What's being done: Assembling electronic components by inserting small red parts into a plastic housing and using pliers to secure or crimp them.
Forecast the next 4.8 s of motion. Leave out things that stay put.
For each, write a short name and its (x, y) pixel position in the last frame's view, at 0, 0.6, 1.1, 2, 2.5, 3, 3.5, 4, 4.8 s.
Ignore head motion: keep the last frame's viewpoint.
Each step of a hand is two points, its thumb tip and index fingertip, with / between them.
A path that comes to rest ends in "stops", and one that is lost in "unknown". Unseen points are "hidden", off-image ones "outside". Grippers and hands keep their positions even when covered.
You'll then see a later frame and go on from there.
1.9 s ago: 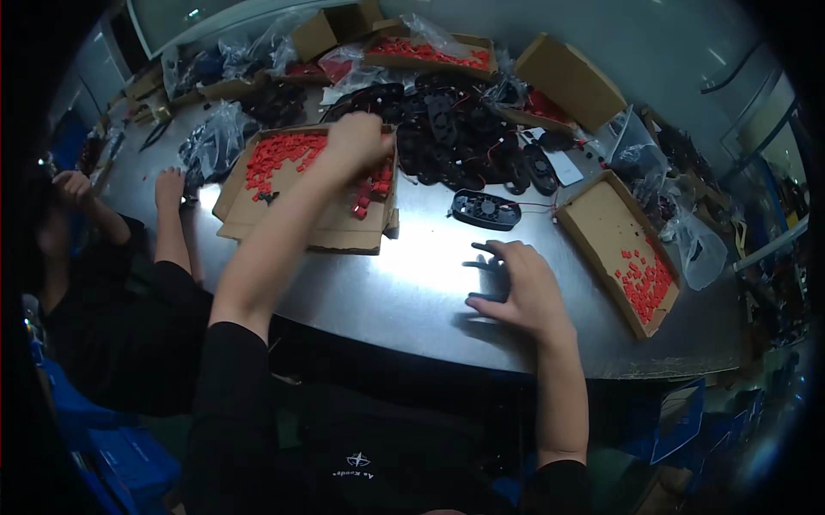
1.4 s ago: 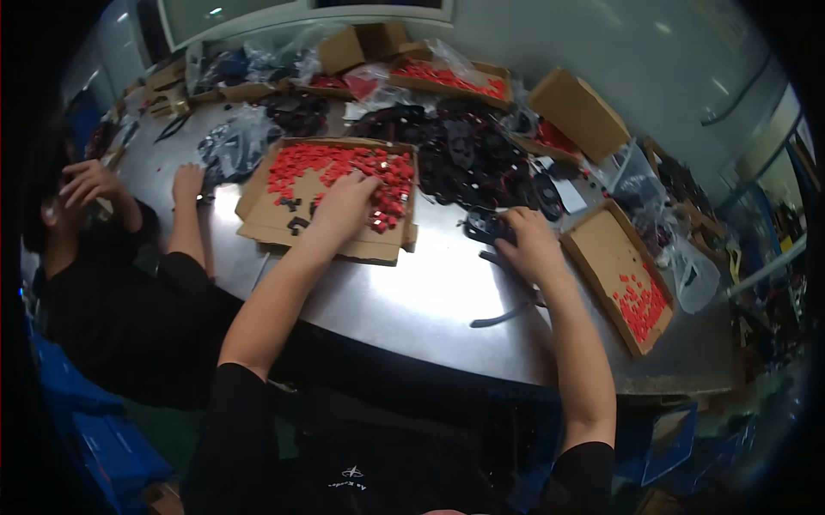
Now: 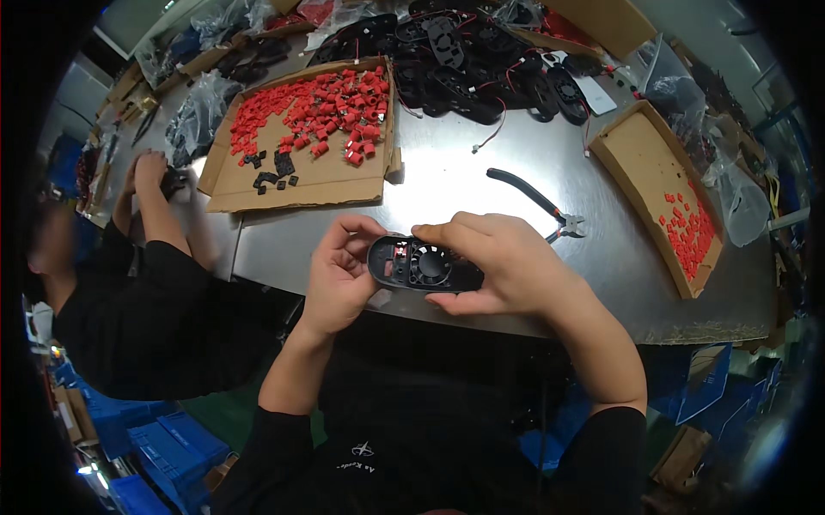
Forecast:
black oval fan housing: (425, 265) (432, 267) (438, 267) (434, 267) (437, 266) (435, 260) (445, 261) (445, 258) (431, 259)
red socket with metal pins: (401, 250) (413, 257) (421, 257) (419, 257) (426, 259) (427, 255) hidden hidden (422, 255)
left hand: (396, 263)/(383, 228) (401, 280)/(406, 231) (399, 247)/(406, 210) (402, 290)/(423, 228) (414, 269)/(422, 233) (434, 292)/(425, 242) (451, 283)/(442, 238) (447, 282)/(440, 236) (432, 294)/(420, 242)
right hand: (438, 299)/(422, 236) (444, 297)/(432, 243) (456, 297)/(440, 244) (456, 298)/(443, 242) (454, 303)/(447, 244) (456, 296)/(454, 241) (273, 143)/(268, 138) (286, 134)/(287, 125) (490, 221)/(478, 204)

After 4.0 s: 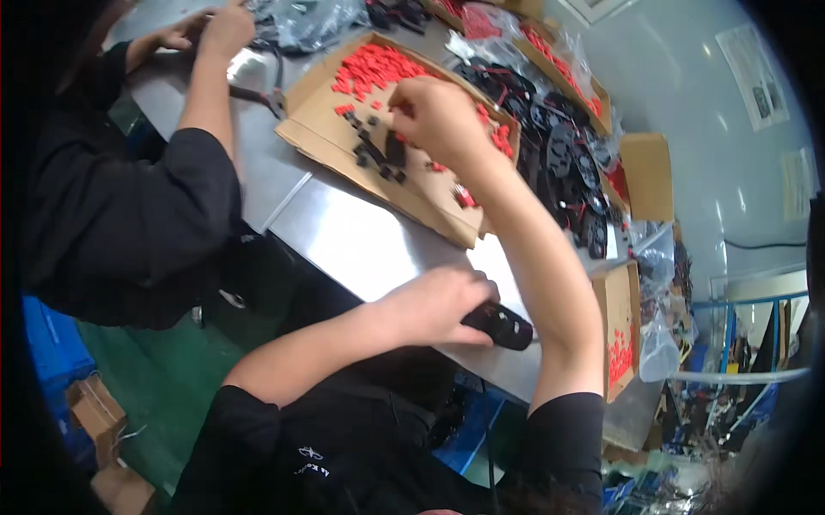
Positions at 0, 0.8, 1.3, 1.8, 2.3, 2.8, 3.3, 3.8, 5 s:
black-handled cutting pliers: (554, 313) (554, 313) (554, 313) (554, 313) (554, 313) (555, 317) (554, 333) (621, 370) (544, 317)
small flat red clip: hidden (505, 292) (513, 288) (487, 316) (485, 314) (484, 310) (483, 310) (485, 314) hidden
right hand: (402, 118)/(408, 110) (516, 302)/(516, 286) (514, 302)/(519, 287) (494, 327)/(498, 316) (493, 340)/(490, 320) (544, 344)/(557, 280) (534, 369)/(580, 296) (654, 385)/(657, 336) (612, 374)/(578, 276)

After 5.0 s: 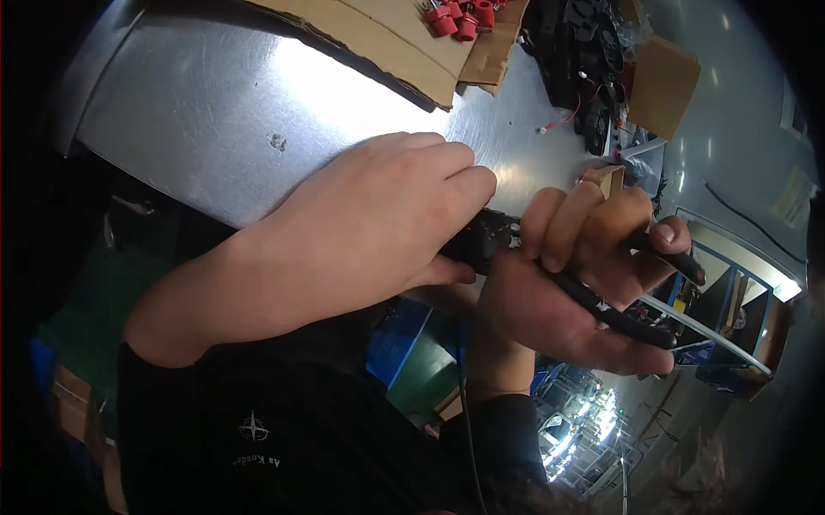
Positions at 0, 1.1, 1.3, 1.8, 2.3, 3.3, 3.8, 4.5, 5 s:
black-handled cutting pliers: (580, 268) (558, 274) (562, 267) (630, 258) (641, 291) (642, 294) (511, 341) (500, 296) (558, 282)
black oval fan housing: (480, 242) (481, 244) (484, 242) (480, 251) (469, 258) (471, 259) (455, 306) (473, 272) (464, 269)
small flat red clip: hidden hidden hidden hidden hidden (462, 242) (441, 286) (464, 249) (448, 246)
left hand: (449, 264)/(462, 206) (450, 257)/(464, 207) (452, 254)/(462, 208) (453, 273)/(475, 218) (451, 282)/(460, 230) (436, 284)/(466, 224) (405, 302)/(427, 252) (433, 301)/(471, 222) (433, 300)/(454, 228)
right hand: (664, 398)/(673, 233) (622, 452)/(666, 230) (665, 423)/(655, 210) (686, 288)/(619, 264) (694, 274)/(601, 322) (618, 370)/(644, 255) (439, 347)/(502, 282) (450, 304)/(495, 241) (500, 335)/(550, 229)

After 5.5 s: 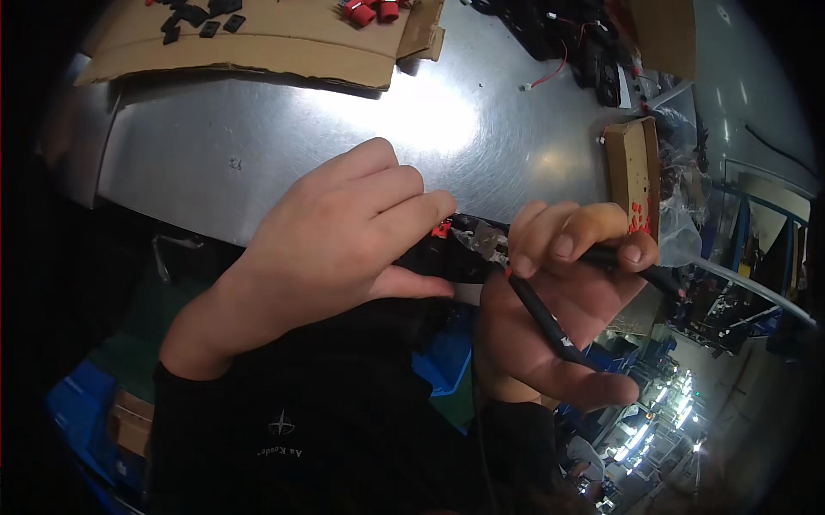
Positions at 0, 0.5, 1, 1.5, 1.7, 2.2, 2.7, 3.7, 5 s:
black-handled cutting pliers: (541, 277) (535, 260) (530, 316) (540, 299) (573, 313) (615, 292) (575, 274) (612, 317) (559, 306)
black oval fan housing: (454, 251) (450, 249) (452, 253) (456, 252) (470, 253) (484, 219) (487, 241) (476, 244) (492, 245)
small flat red clip: (441, 229) (439, 233) (440, 235) (442, 234) (451, 234) (462, 229) (472, 224) hidden hidden
left hand: (429, 290)/(450, 208) (430, 289)/(447, 205) (427, 287)/(444, 207) (431, 286)/(453, 211) (437, 284)/(453, 212) (465, 258)/(448, 201) (471, 269)/(447, 208) (475, 253)/(458, 203) (459, 266)/(453, 215)
right hand: (621, 433)/(638, 244) (669, 365)/(614, 238) (556, 461)/(583, 312) (614, 432)/(593, 294) (641, 446)/(687, 250) (723, 380)/(744, 238) (699, 372)/(672, 206) (676, 397)/(563, 303) (613, 455)/(656, 294)

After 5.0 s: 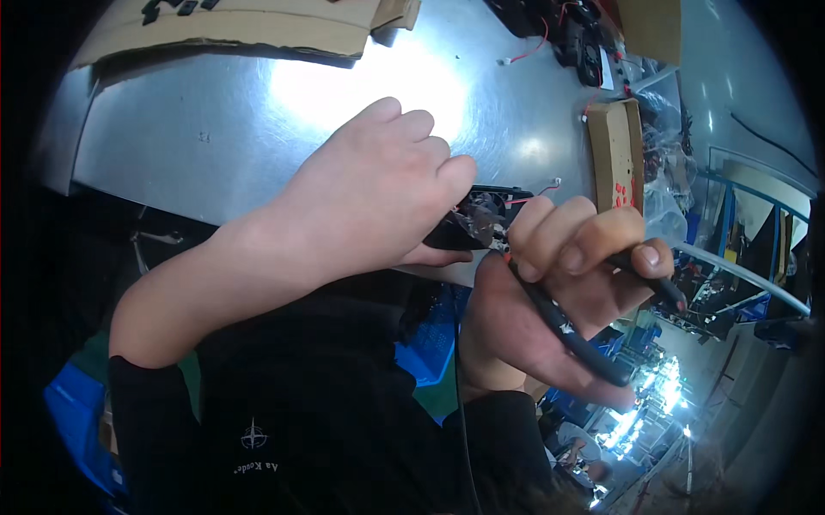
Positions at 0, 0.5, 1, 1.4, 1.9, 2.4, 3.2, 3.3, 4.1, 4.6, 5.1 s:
black-handled cutting pliers: (548, 273) (560, 242) (583, 276) (543, 260) (547, 263) (565, 234) (523, 259) (513, 259) (588, 201) (514, 157) (547, 162)
black oval fan housing: (472, 219) (469, 217) (481, 214) (461, 213) (464, 215) (472, 214) (427, 245) (419, 243) hidden hidden hidden
black oval fan housing: hidden hidden hidden hidden hidden hidden hidden hidden hidden outside (289, 220)
small flat red clip: hidden hidden (455, 204) (444, 198) (451, 200) (435, 209) (408, 224) (400, 223) hidden hidden hidden
left hand: (437, 243)/(428, 187) (450, 237)/(434, 182) (448, 239)/(431, 184) (448, 240)/(430, 182) (449, 240)/(428, 185) (459, 244)/(434, 188) (408, 275)/(385, 206) (402, 273)/(380, 205) unknown
right hand: (618, 440)/(657, 252) (674, 392)/(635, 144) (676, 417)/(701, 235) (644, 416)/(665, 197) (642, 415)/(653, 204) (696, 349)/(642, 137) (651, 357)/(636, 226) (640, 370)/(631, 223) (626, 256)/(609, 155) (470, 175)/(524, 101) (476, 73)/(483, 41)

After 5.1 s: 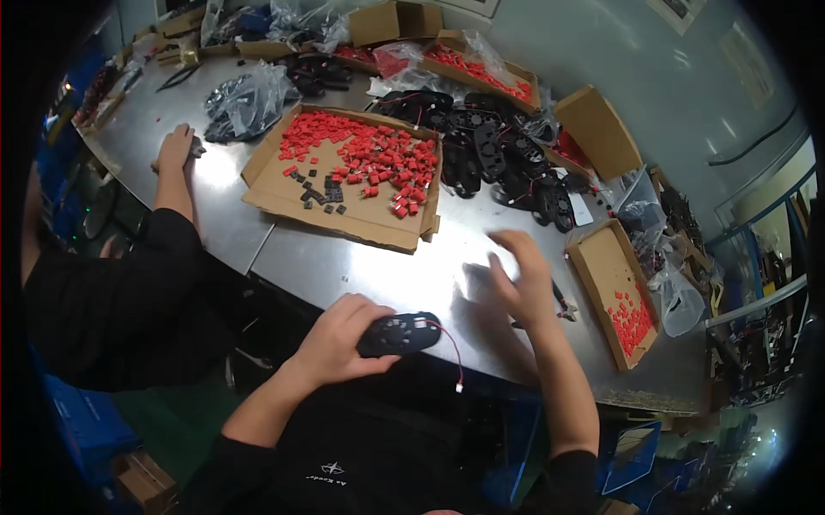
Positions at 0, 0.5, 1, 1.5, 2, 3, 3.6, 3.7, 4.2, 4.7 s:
black oval fan housing: (398, 335) (333, 307) (388, 282) (472, 291) (482, 323) (467, 332) stops
red socket with metal pins: hidden (410, 209) (452, 320) hidden hidden (449, 323) stops
left hand: (394, 357)/(393, 314) (332, 332)/(320, 291) (383, 303)/(378, 260) (456, 315)/(472, 263) (433, 328)/(433, 311) (425, 324)/(443, 298) (442, 318)/(441, 289) (442, 315)/(441, 287) (441, 318)/(449, 291) (443, 320)/(449, 298)
right hand: (493, 256)/(493, 236) (414, 217)/(420, 210) (457, 329)/(458, 311) (482, 313)/(492, 254) (481, 349)/(488, 294) (463, 360)/(469, 312) stops

